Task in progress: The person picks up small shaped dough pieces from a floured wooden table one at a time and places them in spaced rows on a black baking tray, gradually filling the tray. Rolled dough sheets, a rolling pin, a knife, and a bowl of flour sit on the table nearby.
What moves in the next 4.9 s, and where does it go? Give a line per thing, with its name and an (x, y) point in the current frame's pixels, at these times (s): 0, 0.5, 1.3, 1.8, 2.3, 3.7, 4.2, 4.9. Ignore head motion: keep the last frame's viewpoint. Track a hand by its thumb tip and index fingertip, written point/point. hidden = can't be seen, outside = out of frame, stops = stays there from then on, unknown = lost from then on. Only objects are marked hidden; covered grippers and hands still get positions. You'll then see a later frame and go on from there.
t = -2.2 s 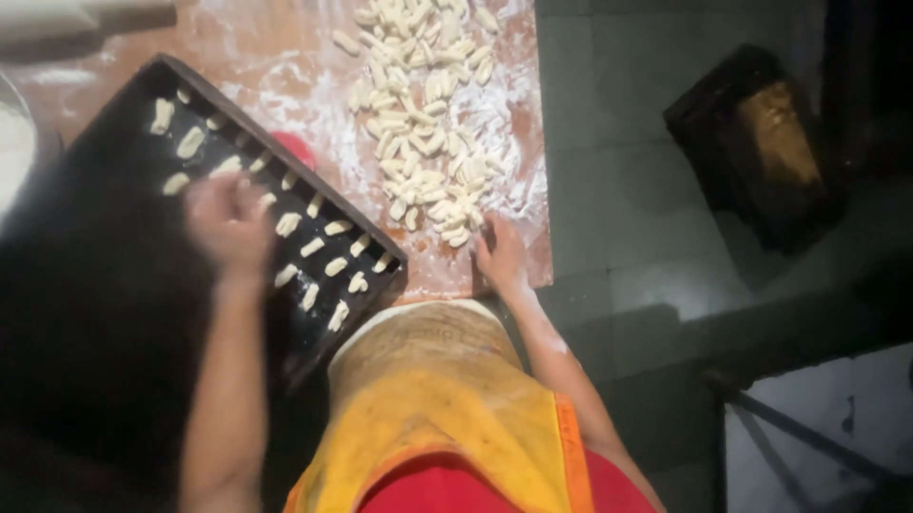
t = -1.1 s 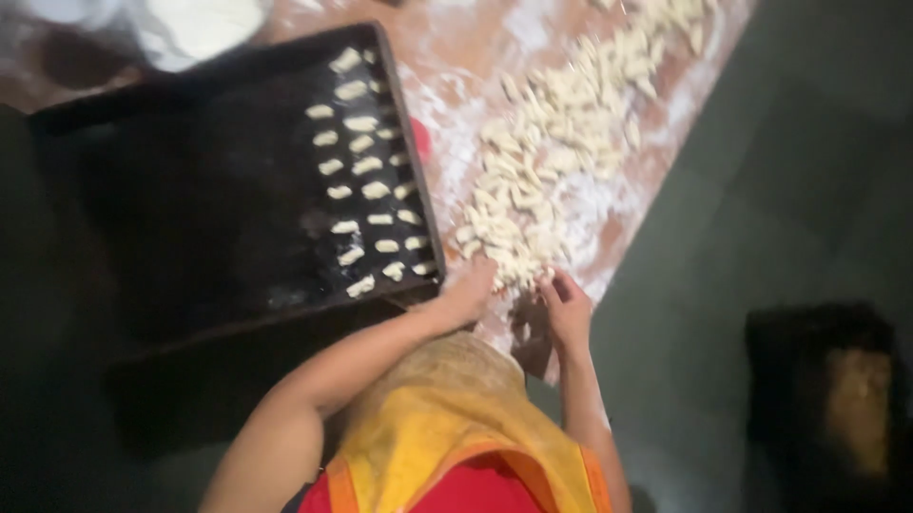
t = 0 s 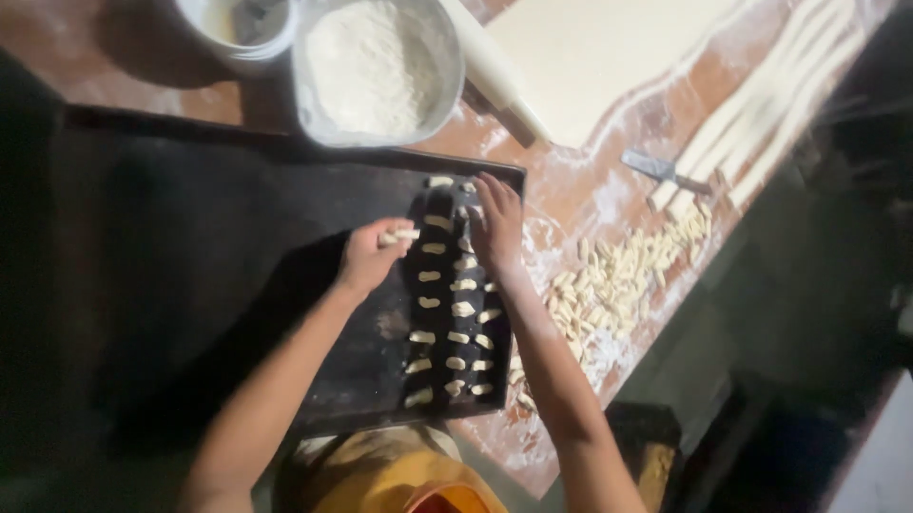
small dough piece: (402, 234) (464, 201) (475, 206) stops
small dough piece: hidden hidden (516, 337) (411, 382) (424, 393) stops
small dough piece: hidden hidden hidden hidden (494, 376) (432, 369) stops
small dough piece: hidden hidden hidden hidden hidden (611, 424) (567, 411) (421, 341)
left hand: (409, 243)/(411, 227) (466, 204)/(462, 195) (504, 342)/(506, 324) (401, 382)/(411, 365) (410, 404)/(421, 386) (586, 419)/(604, 396) (571, 425)/(570, 400) (417, 347)/(420, 332)
right hand: (471, 213)/(474, 184) (567, 435)/(575, 428) (564, 411)/(578, 405) (566, 419)/(580, 411) (496, 385)/(498, 363) (603, 432)/(598, 418) (566, 424)/(569, 402) (567, 415)/(577, 400)

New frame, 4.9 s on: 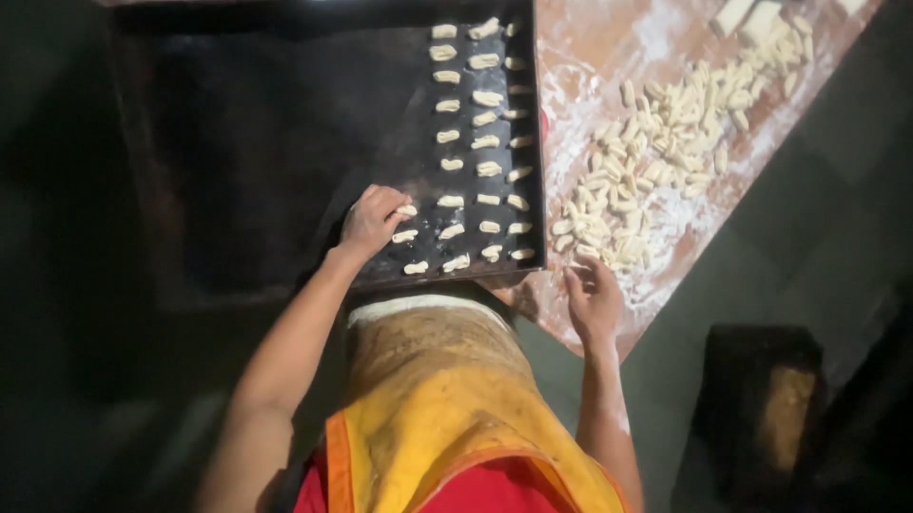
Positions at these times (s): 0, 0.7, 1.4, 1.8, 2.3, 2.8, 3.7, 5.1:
small dough piece: hidden hidden hidden hidden (540, 273) (422, 194) (392, 199) (392, 199)
left hand: (407, 218)/(406, 201) (406, 246)/(397, 221) (528, 281)/(534, 266) (556, 304)/(564, 283) (542, 294)/(550, 260) (420, 203)/(420, 183) (511, 253)/(523, 237) (433, 265)/(434, 249)
right hand: (568, 270)/(580, 255) (589, 299)/(599, 288) (609, 274)/(606, 267) (616, 281)/(620, 264) (559, 289)/(562, 269) (497, 254)/(507, 221) (601, 292)/(596, 288) (481, 211)/(478, 196)

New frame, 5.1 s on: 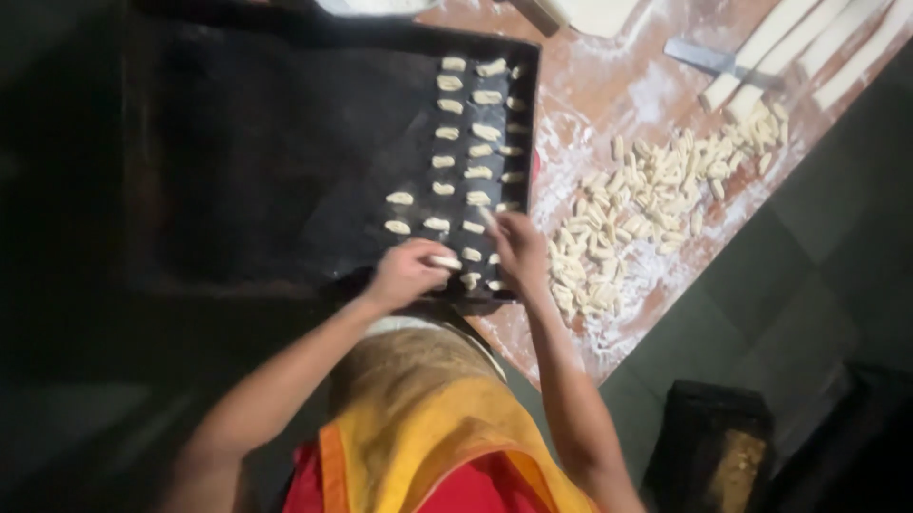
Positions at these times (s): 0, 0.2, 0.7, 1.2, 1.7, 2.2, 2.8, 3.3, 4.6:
small dough piece: (486, 217) (397, 167) (439, 193) stops
small dough piece: (445, 262) (350, 220) (419, 137) (457, 172) stops
small dough piece: hidden hidden hidden hidden hidden hidden (591, 334) (510, 264) (457, 145)
small dough piece: hidden hidden hidden hidden hidden hidden (574, 316) (461, 256) (440, 117)
small dough piece: hidden hidden hidden hidden hidden hidden hidden (444, 258) (419, 114)
left hand: (446, 272)/(449, 257) (355, 229)/(355, 214) (414, 153)/(421, 134) (429, 150)/(440, 131) (599, 328)/(610, 310) (613, 331)/(623, 314) (604, 337)/(611, 325) (464, 264)/(471, 247) (437, 123)/(442, 100)
right hand: (497, 229)/(496, 216) (410, 178)/(405, 159) (520, 266)/(535, 251) (557, 398)/(562, 396) (618, 316)/(637, 306) (610, 337)/(619, 332) (612, 351)/(612, 330) (511, 274)/(513, 264) (568, 401)/(570, 399)

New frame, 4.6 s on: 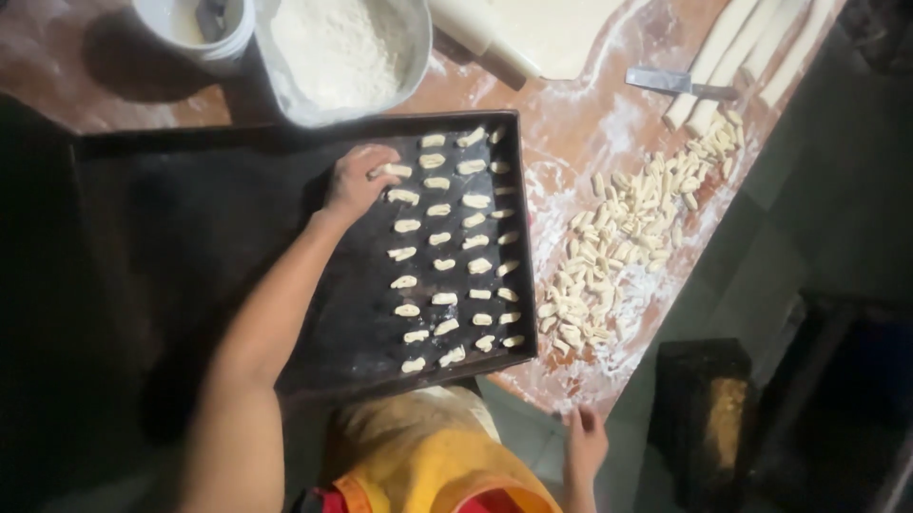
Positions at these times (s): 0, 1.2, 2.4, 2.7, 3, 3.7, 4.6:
small dough piece: (397, 170) (421, 161) stops
small dough piece: (377, 171) (420, 132) stops
small dough piece: hidden hidden (633, 361) (526, 348) (399, 332) (399, 358) (399, 358)
small dough piece: hidden hidden (582, 340) (493, 342) (342, 333) (403, 324) (400, 330)
small dough piece: hidden hidden hidden (490, 349) (340, 341) hidden (384, 295)
small dough piece: hidden hidden hidden (488, 354) (339, 346) hidden (360, 306)
left hand: (395, 181)/(395, 159) (414, 230)/(411, 215) (605, 361)/(604, 349) (494, 355)/(503, 345) (341, 353)/(346, 337) (402, 349)/(403, 321) (396, 315)/(392, 293)
right hand: (575, 406)/(577, 403) (598, 416)/(600, 413) (654, 376)/(645, 366) (601, 355)/(590, 352) (414, 351)/(408, 336) (534, 369)/(535, 354) (583, 398)/(585, 386)

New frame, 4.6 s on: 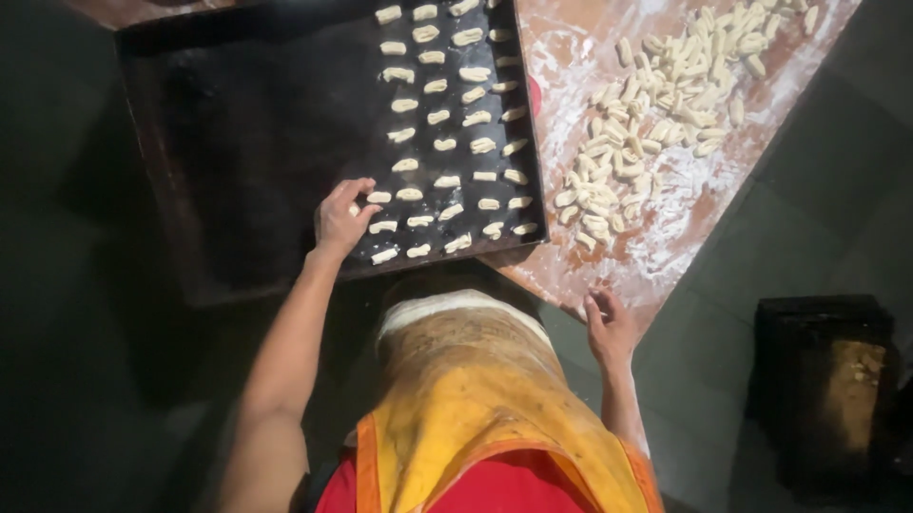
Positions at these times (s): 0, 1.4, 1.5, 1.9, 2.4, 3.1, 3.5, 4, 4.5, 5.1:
small dough piece: (378, 197) (408, 215) stops
small dough piece: (354, 208) (396, 179) stops
small dough piece: hidden hidden hidden (660, 267) (676, 268) (398, 148) (393, 153) stops
small dough piece: hidden hidden hidden (629, 236) (628, 233) (341, 168) (344, 106) (394, 115) stops
small dough piece: hidden hidden hidden hidden hidden (321, 175) (322, 101) (363, 88) (400, 71) (396, 78)
left hand: (379, 208)/(370, 185) (641, 264)/(649, 243) (642, 254)/(646, 234) (630, 244)/(625, 224) (635, 239)/(631, 221) (338, 178)/(326, 152) (334, 109)/(326, 81) (379, 104)/(376, 66) (394, 84)/(395, 50) (596, 277)/(605, 262)
right hand: (589, 300)/(595, 289) (630, 256)/(647, 248) (635, 258)/(651, 255) (664, 272)/(671, 259) (678, 273)/(683, 262) (392, 149)/(385, 133) (397, 156)/(391, 115) (625, 347)/(631, 344) (595, 348)/(603, 342) (657, 285)/(662, 266)

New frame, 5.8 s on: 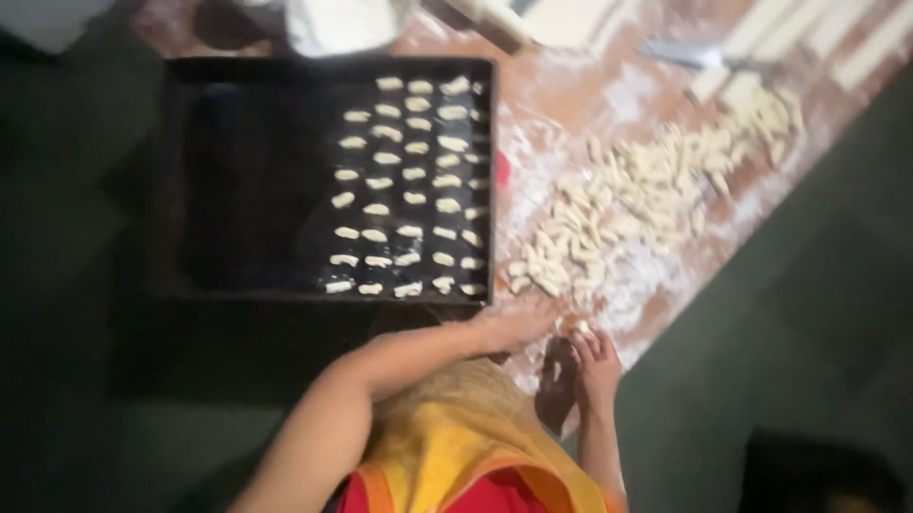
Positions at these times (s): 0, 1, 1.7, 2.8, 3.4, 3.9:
small dough piece: (579, 328) (341, 106) hidden (348, 86) (348, 86) hidden
small dough piece: hidden (275, 321) (279, 294) (285, 289) stops
left hand: (526, 334)/(561, 302) (285, 326)/(288, 309) (271, 297)/(280, 296) (532, 292)/(550, 275) (559, 306)/(558, 276) (532, 278)/(537, 280)
right hand: (578, 340)/(587, 327) (348, 118)/(335, 81) (543, 309)/(554, 297) (613, 287)/(615, 281) (581, 269)/(579, 249) (586, 267)/(589, 259)

